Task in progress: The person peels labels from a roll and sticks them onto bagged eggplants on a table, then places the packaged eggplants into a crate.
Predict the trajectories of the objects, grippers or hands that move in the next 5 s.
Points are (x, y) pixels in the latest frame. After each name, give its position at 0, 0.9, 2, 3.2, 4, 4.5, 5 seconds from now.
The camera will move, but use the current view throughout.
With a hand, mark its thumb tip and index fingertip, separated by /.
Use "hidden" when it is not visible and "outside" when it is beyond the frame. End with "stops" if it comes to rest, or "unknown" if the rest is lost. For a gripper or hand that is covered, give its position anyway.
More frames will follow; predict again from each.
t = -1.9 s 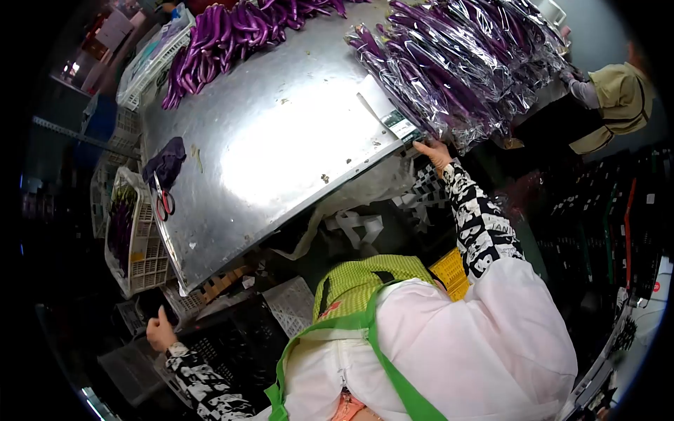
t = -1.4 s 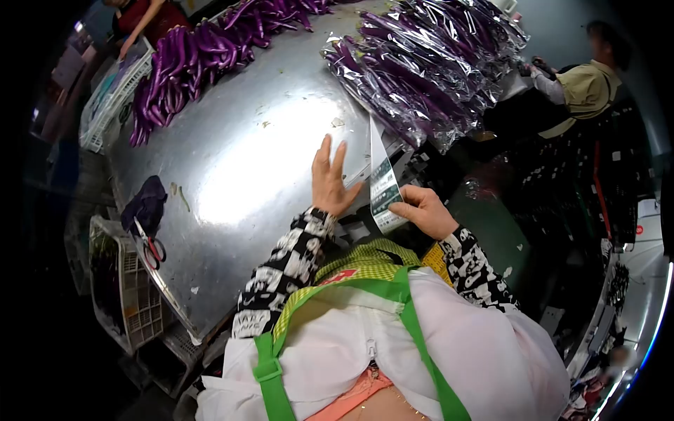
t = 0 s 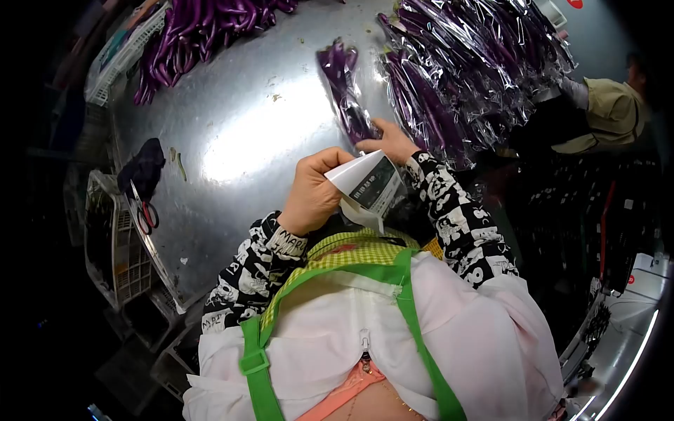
strip of labels: (366, 184) (363, 178) (323, 181) (365, 162) (359, 207) (358, 188) (352, 164)
bag of eggplants: (344, 95) (336, 96) (262, 144) (210, 188) stops
bag of eggplants: (413, 105) (413, 105) (413, 105) (413, 105) (413, 105) (259, 155) (250, 162)
bag of eggplants: hidden hidden hidden hidden hidden (383, 73) (363, 78)
left hand: (359, 166)/(358, 173) (367, 166)/(362, 165) (297, 160)/(296, 161) (355, 140)/(349, 135) (344, 216)/(338, 209) (361, 186)/(348, 186) (351, 161)/(352, 152)
right hand: (361, 146)/(366, 127) (372, 157)/(368, 151) (329, 125)/(349, 100) (376, 150)/(371, 129) (333, 105)/(333, 100) (276, 154)/(280, 123) (374, 134)/(383, 105)

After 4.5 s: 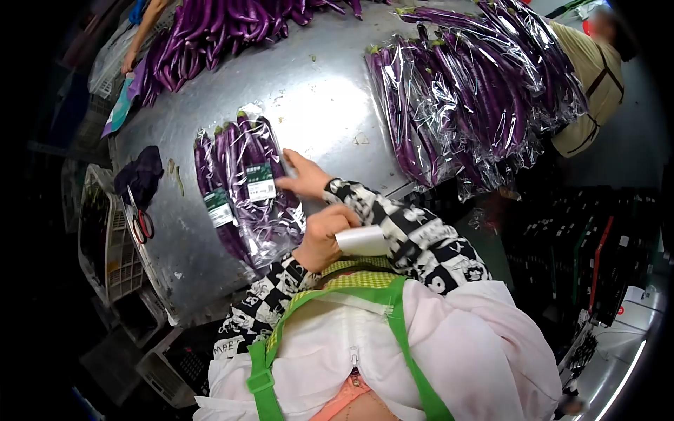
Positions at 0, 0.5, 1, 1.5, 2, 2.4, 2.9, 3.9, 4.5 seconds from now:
strip of labels: (360, 241) (362, 212) (354, 217) (358, 225) (388, 243) (359, 193) (401, 210) (378, 202) (409, 207)
bag of eggplants: (398, 116) (375, 115) (352, 151) (352, 151) (294, 169) (230, 200) stops
bag of eggplants: hidden hidden hidden hidden hidden hidden (387, 98) (348, 122) (348, 122)
left hand: (363, 234)/(350, 233) (355, 209)/(357, 200) (355, 201)/(353, 204) (358, 233)/(346, 237) (400, 239)/(378, 234) (348, 176)/(346, 183) (387, 205)/(371, 204) (377, 185)/(370, 190) (416, 186)/(416, 176)
right hand: (278, 183)/(284, 149) (380, 172)/(392, 141) (373, 204)/(367, 184) (371, 146)/(368, 144) (291, 161)/(301, 128) (506, 72)/(516, 44) (413, 165)/(426, 129) (391, 186)/(386, 176) (413, 74)/(407, 73)

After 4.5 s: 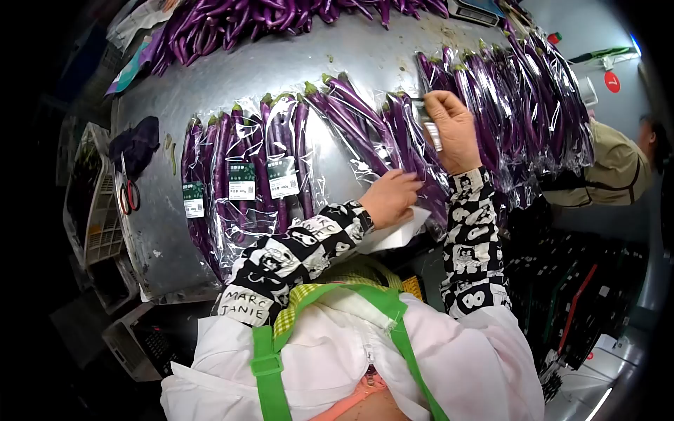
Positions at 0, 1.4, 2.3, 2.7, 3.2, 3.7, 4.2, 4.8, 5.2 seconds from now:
strip of labels: (398, 229) (342, 254) (355, 213) (377, 225) (391, 222) (367, 249) (386, 253) (394, 232) (393, 242)
bag of eggplants: (353, 132) (261, 151) (269, 157) stops
bag of eggplants: (416, 153) (416, 153) (416, 153) (416, 153) (416, 153) (407, 164) (316, 154) stops
left hand: (409, 210)/(411, 200) (354, 230)/(350, 228) (348, 182)/(341, 165) (384, 209)/(381, 201) (397, 210)/(390, 204) (350, 242)/(356, 240) (389, 250)/(391, 237) (394, 222)/(399, 217) (392, 236)/(393, 233)
right hand: (429, 99)/(424, 97) (261, 168)/(286, 145) (376, 207)/(385, 174) (387, 211)/(388, 198) (403, 207)/(405, 202) (402, 149)/(413, 135) (409, 133)/(432, 109) (482, 164)/(496, 136) (504, 130)/(511, 118)

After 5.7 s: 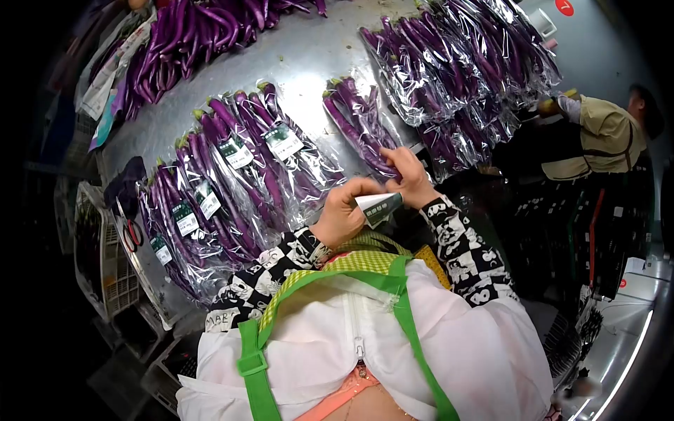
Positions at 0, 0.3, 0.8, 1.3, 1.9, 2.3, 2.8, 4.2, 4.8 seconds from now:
strip of labels: (377, 207) (363, 180) (370, 181) (356, 217) (393, 230) (378, 195) (363, 162) (393, 213) (383, 228)
bag of eggplants: (363, 128) (354, 119) (354, 119) (355, 132) (294, 105) (258, 154) stops
bag of eggplants: hidden hidden hidden hidden (398, 68) (403, 70) (371, 102) (368, 104) (231, 154)
left hand: (383, 204)/(381, 198) (365, 167)/(366, 163) (375, 170)/(371, 166) (341, 220)/(337, 216) (393, 226)/(397, 215) (386, 185)/(371, 190) (359, 147)/(363, 148) (382, 214)/(382, 209) (378, 227)/(372, 221)
right hand: (393, 177)/(385, 148) (380, 153)/(377, 138) (382, 163)/(379, 158) (353, 122)/(377, 102) (282, 64)/(289, 71) (404, 98)/(430, 68) (387, 163)/(399, 121) (377, 98)/(393, 95) (284, 104)/(297, 84)

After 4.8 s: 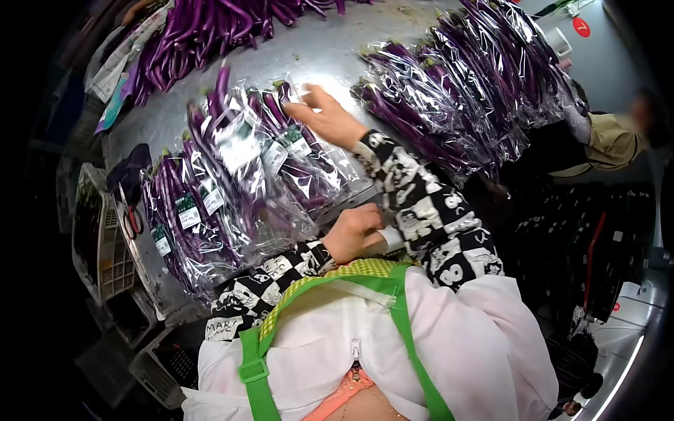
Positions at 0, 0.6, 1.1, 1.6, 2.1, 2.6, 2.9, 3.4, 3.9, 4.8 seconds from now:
strip of labels: (388, 240) (370, 183) (372, 182) (375, 193) (366, 211) (395, 197) (397, 190) (402, 181) (409, 192) (411, 198)
bag of eggplants: (240, 153) (203, 210) stops
bag of eggplants: (405, 124) (365, 114) (372, 123) (372, 123) (369, 139) (335, 130) stops
bag of eggplants: hidden (417, 90) (417, 90) (417, 90) (417, 90) (417, 90) (418, 98) (416, 125) stops
left hand: (383, 239)/(377, 232) (367, 170)/(360, 176) (348, 156)/(352, 141) (380, 177)/(375, 172) (333, 221)/(332, 221) (406, 180)/(406, 181) (411, 172)/(409, 166) (404, 167)/(389, 170) (406, 185)/(413, 170) (386, 216)/(386, 213)
right hand: (299, 107)/(313, 87) (374, 145)/(372, 140) (383, 174)/(378, 151) (388, 178)/(381, 169) (372, 129)/(375, 118) (375, 105)/(391, 66) (432, 135)/(421, 117) (415, 181)/(416, 150) (423, 183)/(420, 169) (426, 120)/(426, 119)

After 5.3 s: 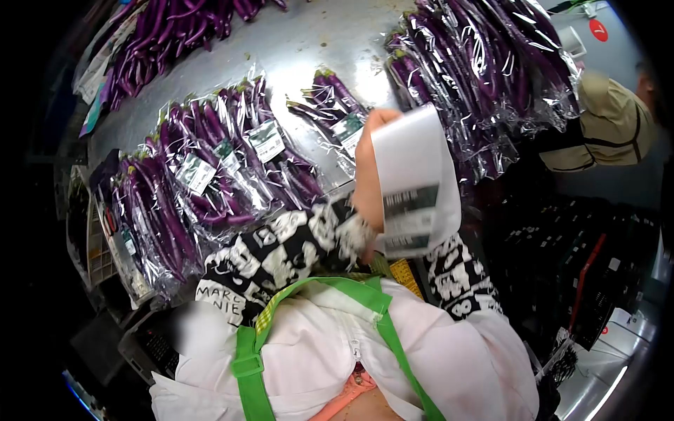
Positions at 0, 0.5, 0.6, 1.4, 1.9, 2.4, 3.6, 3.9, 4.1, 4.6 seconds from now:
strip of labels: (413, 184) (448, 187) (416, 177) (382, 143) hidden hidden hidden hidden hidden hidden
bag of eggplants: (266, 141) (266, 141) (266, 141) (266, 141) (266, 141) (266, 141) (307, 131) (322, 121) (311, 119) (163, 245)
bag of eggplants: (345, 126) (334, 131) (315, 129) (291, 131) (291, 131) (291, 131) (327, 114) (374, 93) (379, 93) (117, 265)
bag of eggplants: hidden hidden (441, 120) (401, 59) (359, 108) (359, 108) hidden hidden hidden hidden
left hand: (424, 144)/(407, 123) (402, 134)/(395, 133) (369, 131)/(367, 132) (352, 114)/(349, 112) (270, 142)/(246, 129) (306, 162)/(282, 139) (311, 129)/(273, 121) (318, 110)/(320, 112) (311, 118)/(320, 107) (161, 260)/(170, 224)
right hand: (399, 191)/(363, 198) (492, 192)/(480, 200) (484, 186)/(488, 177) (428, 53)/(452, 52) (341, 126)/(361, 98) (309, 127)/(318, 91) (343, 117)/(348, 106) (393, 100)/(395, 90) (403, 97)/(407, 85) (172, 224)/(167, 194)

